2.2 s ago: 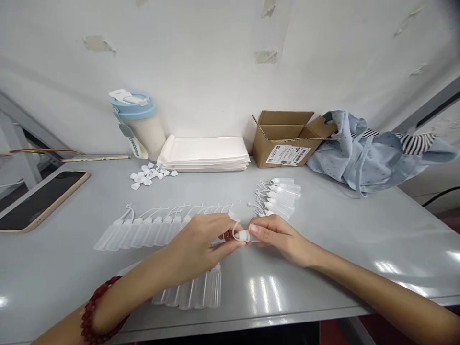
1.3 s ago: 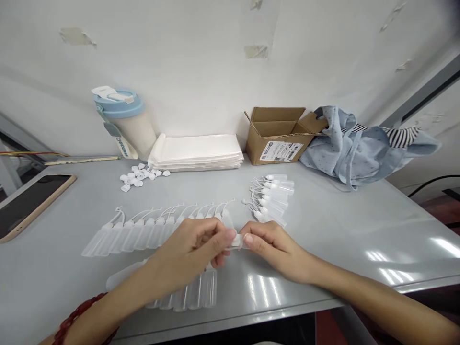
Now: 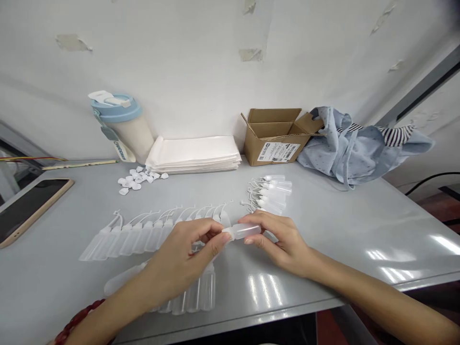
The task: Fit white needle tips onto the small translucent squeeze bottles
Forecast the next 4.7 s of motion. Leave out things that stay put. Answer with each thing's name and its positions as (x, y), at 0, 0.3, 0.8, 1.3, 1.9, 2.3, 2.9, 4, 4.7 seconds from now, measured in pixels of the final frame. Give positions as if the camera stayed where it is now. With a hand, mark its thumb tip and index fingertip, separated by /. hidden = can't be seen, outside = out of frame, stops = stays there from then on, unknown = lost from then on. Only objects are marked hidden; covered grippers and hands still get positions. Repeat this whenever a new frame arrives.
translucent squeeze bottle with white tip: (242, 231) (242, 232) (238, 237) (244, 240) (245, 225) (245, 237) (246, 226) (264, 223) (264, 223)
left hand: (231, 233)/(228, 249) (227, 240)/(227, 242) (228, 229)/(225, 249) (233, 241)/(218, 269) (227, 242)/(221, 261) (230, 239)/(223, 264) (224, 227)/(220, 244) (131, 183)/(131, 180) (149, 190)/(143, 191)
right hand: (246, 238)/(239, 229) (244, 234)/(239, 236) (242, 230)/(239, 244) (247, 247)/(238, 239) (251, 226)/(243, 226) (248, 242)/(240, 233) (251, 228)/(245, 231) (268, 197)/(274, 201) (233, 296)/(205, 297)

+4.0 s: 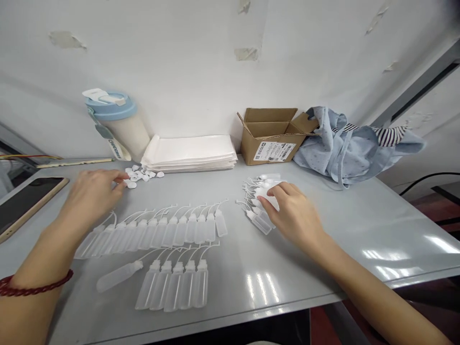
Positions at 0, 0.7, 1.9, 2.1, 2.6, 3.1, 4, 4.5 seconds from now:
translucent squeeze bottle: (201, 287) (201, 287) (226, 275) (230, 270) (236, 247) (239, 244) (242, 242) (238, 248)
white needle tip: hidden (140, 186) (183, 197) (190, 207) (217, 236) (221, 240) (224, 240) (223, 248)
left hand: (126, 181)/(127, 178) (145, 188)/(139, 189) (185, 198)/(179, 202) (192, 212)/(188, 211) (216, 240)/(215, 239) (224, 240)/(218, 249) (227, 244)/(222, 259) (227, 244)/(218, 267)
right hand: (263, 196)/(269, 200) (225, 293)/(197, 294) (221, 286)/(237, 277) (227, 276)/(240, 270) (231, 251)/(241, 250) (234, 249)/(232, 244) (234, 255)/(237, 243) (231, 262)/(233, 249)

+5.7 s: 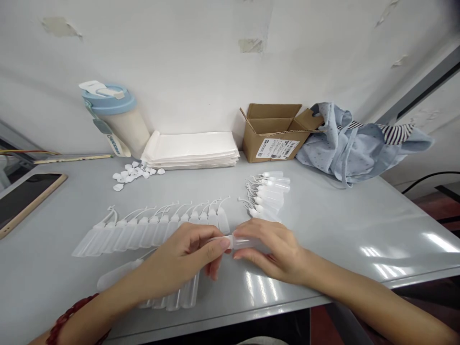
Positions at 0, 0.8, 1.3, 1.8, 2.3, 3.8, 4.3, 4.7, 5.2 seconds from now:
translucent squeeze bottle: (245, 243) (291, 164) (280, 178) stops
translucent squeeze bottle: (189, 291) (189, 291) (189, 291) (189, 291) (189, 291) (188, 285) (204, 277) (220, 293) (227, 285)
white needle tip: (227, 243) (279, 160) (267, 175) hidden hidden hidden hidden hidden hidden
white needle tip: hidden hidden hidden hidden (161, 171) (177, 188) (178, 190) (178, 190) (182, 193)
left hand: (230, 238)/(221, 269) (192, 200)/(190, 188) (132, 173)/(133, 169) (160, 179)/(164, 171) (159, 181)/(167, 174) (178, 192)/(177, 189) (179, 194)/(178, 191) (179, 193)/(179, 188) (183, 196)/(183, 192)
right hand: (238, 254)/(234, 238) (298, 166)/(291, 165) (283, 170)/(282, 172) (270, 185)/(267, 188) (264, 193)/(261, 197) (203, 293)/(187, 294) (215, 295)/(212, 300) (221, 301)/(217, 288) (226, 296)/(240, 294)

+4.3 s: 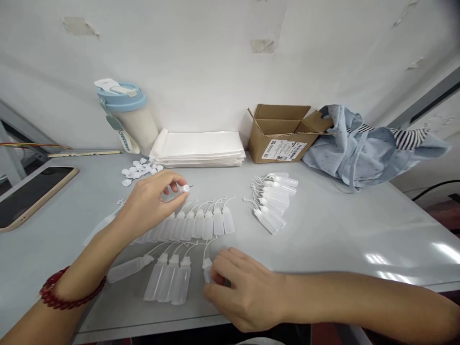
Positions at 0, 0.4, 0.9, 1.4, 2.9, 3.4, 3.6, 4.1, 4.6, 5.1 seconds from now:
translucent squeeze bottle: (208, 274) (224, 290) (231, 283) (244, 263) (241, 240) (245, 247) (245, 249) (243, 258) (249, 259) (250, 253)
white needle tip: (185, 188) (185, 187) (188, 190) (191, 196) (229, 233) (230, 242) (230, 244) (231, 257) (234, 253) (235, 247)
left hand: (186, 192)/(185, 189) (186, 191)/(186, 185) (190, 194)/(190, 190) (195, 199)/(192, 198) (228, 234)/(224, 246) (229, 244)/(225, 232) (233, 251)/(229, 228) (230, 261)/(220, 267) (234, 258)/(232, 258) (231, 252)/(237, 250)
right hand: (219, 293)/(216, 298) (225, 299)/(221, 286) (230, 295)/(244, 293) (241, 273)/(252, 279) (238, 239)/(228, 251) (233, 239)/(238, 257) (234, 243)/(245, 258) (231, 254)/(246, 270) (234, 241)/(246, 268) (237, 231)/(241, 265)

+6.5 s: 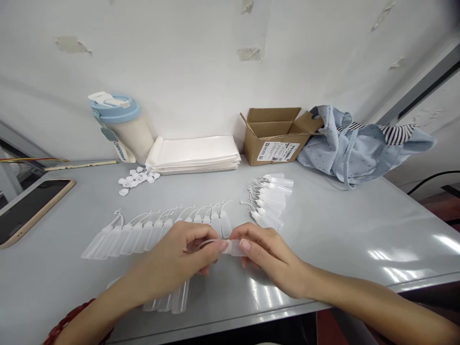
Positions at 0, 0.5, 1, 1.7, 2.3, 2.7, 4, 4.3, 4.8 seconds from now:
translucent squeeze bottle: (239, 248) (238, 235) (238, 235) (239, 242) (237, 243) (239, 231) (280, 210) (276, 213) (276, 213)
white needle tip: (226, 247) (224, 236) (218, 239) (219, 245) (221, 246) (225, 234) hidden hidden hidden
white needle tip: hidden hidden hidden hidden hidden hidden (150, 183) (150, 188) (170, 188)
left hand: (226, 243)/(216, 264) (223, 243)/(227, 244) (225, 243)/(216, 260) (218, 250)/(206, 267) (219, 251)/(222, 255) (215, 238)/(215, 244) (152, 186)/(156, 180) (151, 188)/(155, 183) (173, 191)/(172, 192)
right hand: (237, 241)/(230, 250) (243, 229)/(237, 246) (239, 241)/(231, 228) (242, 247)/(234, 246) (238, 237)/(237, 251) (243, 224)/(248, 242) (273, 207)/(288, 213) (271, 201)/(287, 210) (247, 222)/(259, 235)

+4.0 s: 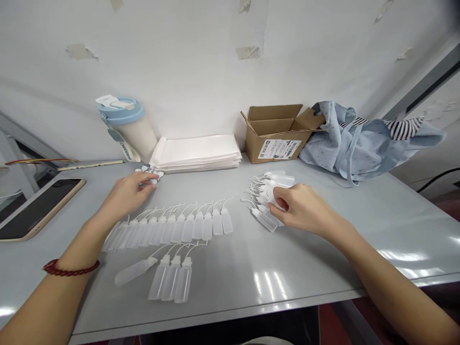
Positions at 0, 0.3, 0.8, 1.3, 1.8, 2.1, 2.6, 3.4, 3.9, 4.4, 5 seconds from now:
translucent squeeze bottle: (183, 282) (183, 282) (183, 282) (179, 286) (219, 282) (237, 282) (246, 259) (238, 232) (232, 236) (236, 239) (239, 241)
white needle tip: (154, 181) (154, 186) (173, 186) (186, 194) (189, 196) (191, 197) (192, 198) (209, 230) (218, 231) (223, 239) (224, 239)
left hand: (156, 184)/(160, 178) (155, 186)/(159, 182) (175, 188)/(175, 189) (186, 194)/(185, 197) (191, 197)/(189, 201) (193, 199)/(189, 202) (194, 200)/(190, 203) (208, 234)/(210, 230) (216, 235)/(222, 231) (220, 242)/(224, 240) (223, 243)/(231, 240)
right hand: (274, 204)/(288, 209) (271, 198)/(286, 207) (247, 218)/(258, 231) (189, 296)/(190, 284) (218, 304)/(236, 301) (237, 284)/(249, 290) (243, 266)/(264, 270) (236, 243)/(239, 244) (237, 237)/(229, 251) (233, 235)/(227, 250) (232, 226)/(238, 253)

